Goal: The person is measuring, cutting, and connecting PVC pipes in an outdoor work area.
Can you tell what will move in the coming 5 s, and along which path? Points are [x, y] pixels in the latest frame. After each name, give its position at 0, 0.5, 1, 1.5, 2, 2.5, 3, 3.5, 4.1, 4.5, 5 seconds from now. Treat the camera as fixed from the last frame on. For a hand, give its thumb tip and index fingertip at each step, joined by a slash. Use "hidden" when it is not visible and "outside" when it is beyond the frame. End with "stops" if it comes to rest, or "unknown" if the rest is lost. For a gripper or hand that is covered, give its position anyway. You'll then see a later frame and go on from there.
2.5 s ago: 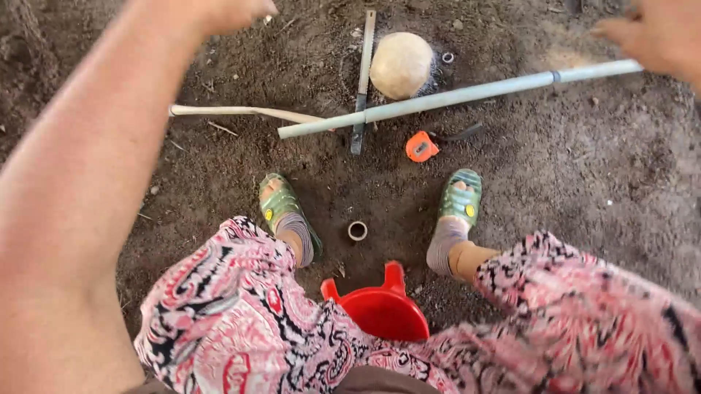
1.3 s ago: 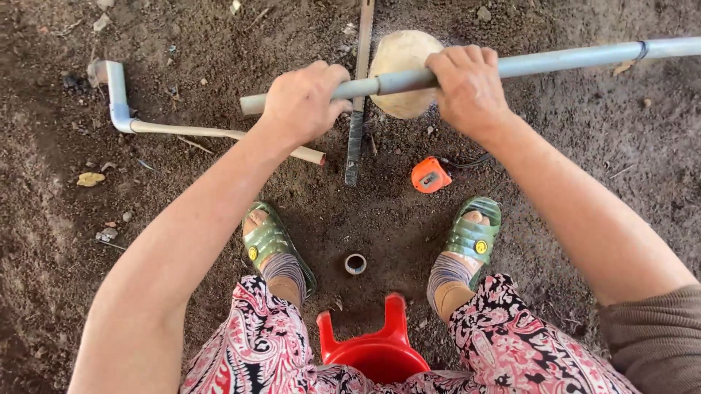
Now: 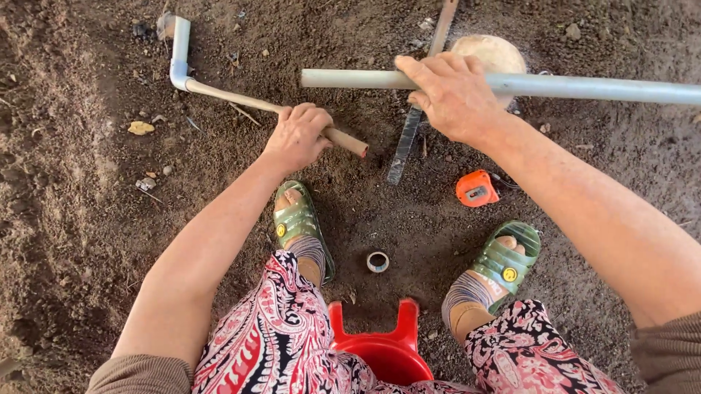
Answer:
long light-blue PVC pipe: [548, 86] [514, 82] [514, 82] [503, 82] [507, 82] [504, 82] [499, 80] [495, 82] [467, 81] stops
tan flexible hose: [274, 108] [269, 108] [253, 105] [135, 86] [175, 79] [180, 87] [168, 78] [168, 73] [190, 44] [199, 23] [215, 45]
blue PVC elbow with short pipe: [179, 63] [166, 80] [144, 79] outside [12, 77] [27, 87] [2, 62] [3, 60] hidden hidden hidden
left hand: [331, 142]/[331, 129] [322, 126]/[311, 111] [288, 106]/[300, 106] [219, 64]/[218, 71] [237, 58]/[238, 71] [235, 62]/[244, 73] [232, 60]/[238, 70] [230, 56]/[234, 66] [211, 45]/[233, 49] [242, 53]/[251, 22] [271, 68]/[271, 57]
right hand: [412, 100]/[397, 62] [336, 134]/[337, 112] [312, 119]/[316, 114] [345, 89]/[336, 66] [348, 86]/[337, 68] [348, 85]/[337, 68] [347, 84]/[338, 67] [346, 83]/[336, 68] [289, 111]/[288, 73] [291, 89]/[299, 79] [303, 90]/[319, 94]

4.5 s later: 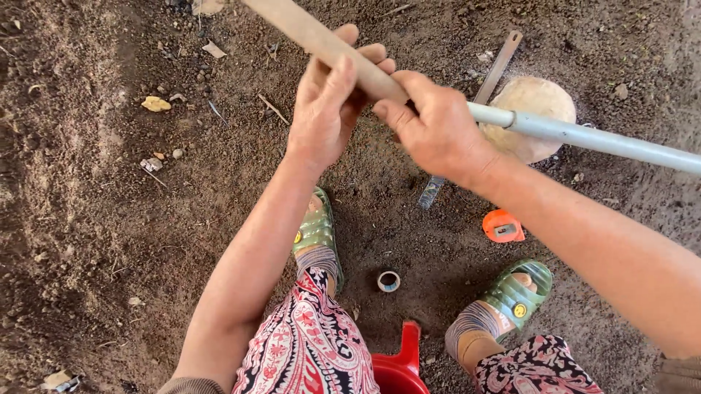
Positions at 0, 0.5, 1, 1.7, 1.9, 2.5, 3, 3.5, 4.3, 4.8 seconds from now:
long light-blue PVC pipe: [580, 136] [580, 136] [579, 138] [579, 137] [579, 137] [635, 151] [673, 162] [684, 168] [622, 169] [579, 170]
tan flexible hose: [287, 16] [294, 42] [222, 59] [229, 54] [225, 51] [249, 75] [271, 88] [355, 121] [371, 129] [355, 138]
blue PVC elbow with short pipe: hidden hidden [85, 56] [82, 37] [52, 33] [109, 67] [179, 95] [242, 120] [293, 134] [298, 149]
left hand: [348, 63]/[356, 30] [363, 80]/[358, 67] [319, 76]/[314, 58] [329, 80]/[323, 65] [336, 83]/[331, 66] [373, 115]/[362, 86] [351, 114]/[333, 97] [436, 150]/[422, 132] [490, 163]/[473, 147] [442, 162]/[423, 159]
right hand: [380, 106]/[384, 96] [385, 107]/[400, 115] [420, 123]/[417, 89] [424, 111]/[417, 91] [427, 112]/[417, 96] [516, 148]/[537, 86] [616, 161]/[603, 150] [609, 159]/[590, 156] outside outside

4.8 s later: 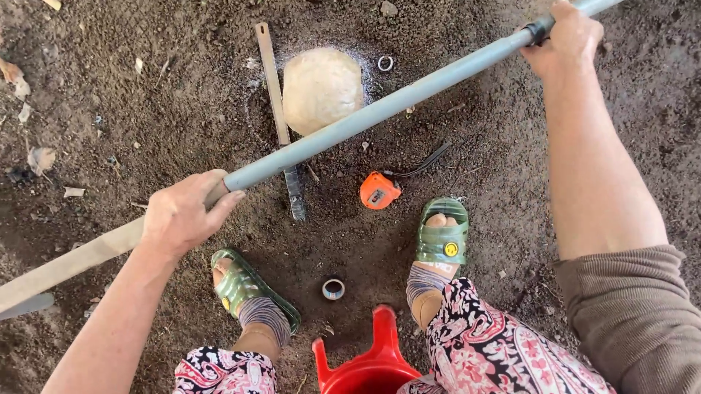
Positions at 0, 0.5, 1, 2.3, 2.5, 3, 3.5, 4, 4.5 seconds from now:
long light-blue PVC pipe: [416, 93] [422, 94] [428, 95] [421, 62] [406, 74] [372, 81] [364, 83] [259, 149] [259, 149]
tan flexible hose: [109, 245] [126, 280] [161, 242] [176, 174] [177, 173] [209, 152] [187, 165] [197, 157] [200, 151]
blue PVC elbow with short pipe: [27, 306] [45, 376] outside outside outside outside outside outside outside
left hand: [237, 195]/[220, 203] [232, 224]/[222, 210] [279, 199]/[260, 190] [248, 153]/[230, 117] [229, 148]/[231, 145] [230, 146]/[232, 124] outside outside outside

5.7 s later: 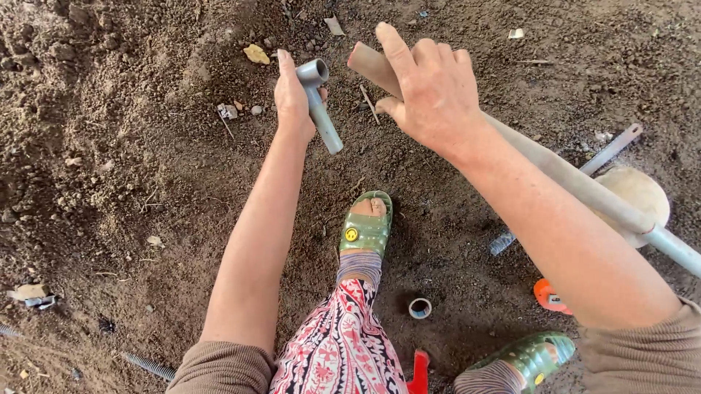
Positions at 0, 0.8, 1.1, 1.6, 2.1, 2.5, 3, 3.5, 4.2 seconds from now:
blue PVC elbow with short pipe: [317, 98] [319, 135] [321, 153] [312, 143] stops
roll of black tape: [419, 309] [419, 309] [419, 309] [419, 309] [419, 309] [419, 309] [419, 309] [422, 310] [532, 280]
saw blade with taped handle: [580, 175] [580, 175] [580, 175] [580, 175] [558, 195] stops
orange tape measure: [550, 297] [550, 297] [550, 297] [550, 297] [550, 297] [547, 284] [577, 283] [567, 290] [576, 288]
left hand: [280, 50]/[309, 70] [313, 101]/[305, 103] [336, 119]/[327, 110] [512, 257]/[509, 233] [512, 248]/[517, 226] [499, 250]/[492, 233] [427, 318]/[446, 306] [420, 307]/[440, 307] [536, 302]/[541, 293]
right hand: [379, 109]/[383, 30] [622, 344]/[628, 322] outside/[659, 388] [615, 372]/[610, 348] [576, 352]/[578, 334] [550, 314]/[593, 289] [597, 315]/[639, 305] [574, 325]/[594, 313] [589, 331]/[599, 319]

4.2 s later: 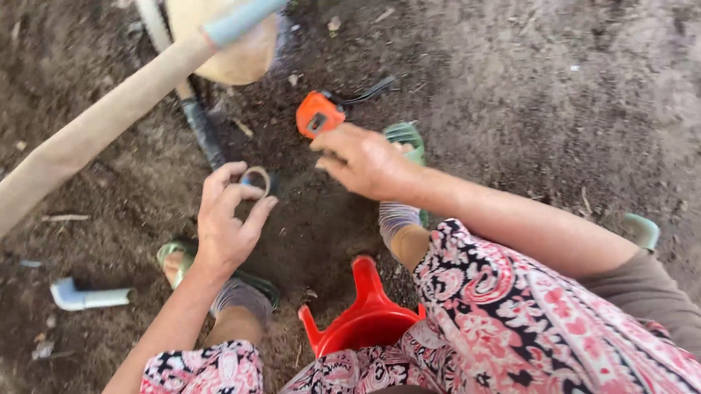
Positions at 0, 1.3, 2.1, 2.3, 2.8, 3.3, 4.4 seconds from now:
long light-blue PVC pipe: [245, 16] [245, 16] [245, 16] [245, 16] [245, 16] [245, 16] outside
tan flexible hose: [82, 137] [82, 137] [82, 137] [82, 137] [82, 137] [82, 137] [67, 171]
roll of black tape: [259, 183] [286, 176] [277, 182] [268, 193] [273, 193] [283, 196] [222, 177]
left hand: [274, 199]/[262, 192] [287, 199]/[277, 188] [281, 192]/[268, 169] [260, 186]/[256, 167] [285, 212]/[274, 181] [294, 200]/[287, 178] [209, 169]/[212, 169]
right hand: [322, 162]/[312, 145] [302, 170]/[294, 154] [290, 171]/[291, 173] [286, 179]/[275, 156] [283, 186]/[275, 181] [291, 182]/[288, 183] [235, 46]/outside

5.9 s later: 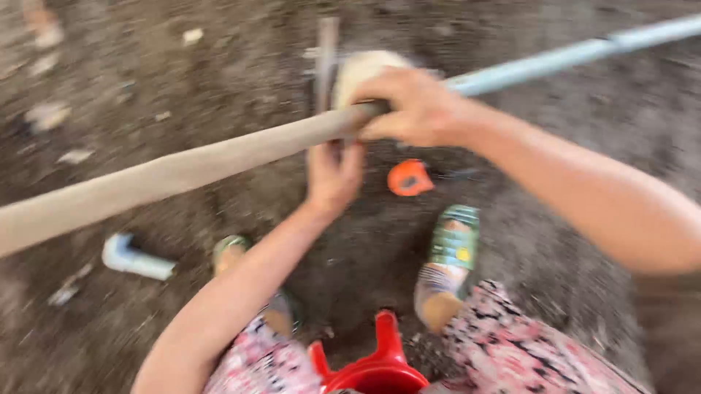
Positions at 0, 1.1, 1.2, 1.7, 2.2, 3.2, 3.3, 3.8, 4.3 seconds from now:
long light-blue PVC pipe: [526, 68] [489, 70] [486, 74] [483, 80] [468, 77] [464, 78] [460, 79] [460, 84] [458, 90]
tan flexible hose: [186, 169] [167, 153] [173, 160] [181, 178] [173, 168] [175, 166] [174, 164] [179, 168] [180, 180]
roll of black tape: hidden [363, 152] [368, 154] [365, 82] [346, 65] [338, 135] [336, 135] [349, 155] [342, 151]
left hand: [355, 129]/[359, 113] [377, 175]/[367, 160] [379, 178]/[370, 165] [379, 103]/[369, 104] [356, 52]/[330, 55] [361, 133]/[336, 100] [359, 130]/[342, 106] [346, 139]/[352, 134] [352, 150]/[359, 164]
right hand: [366, 133]/[356, 108] [371, 116]/[352, 95] [370, 122]/[349, 99] [364, 121]/[364, 110] [370, 116]/[360, 97] [368, 124]/[345, 104] [365, 126]/[346, 103] [362, 130]/[356, 116] [359, 131]/[359, 107]

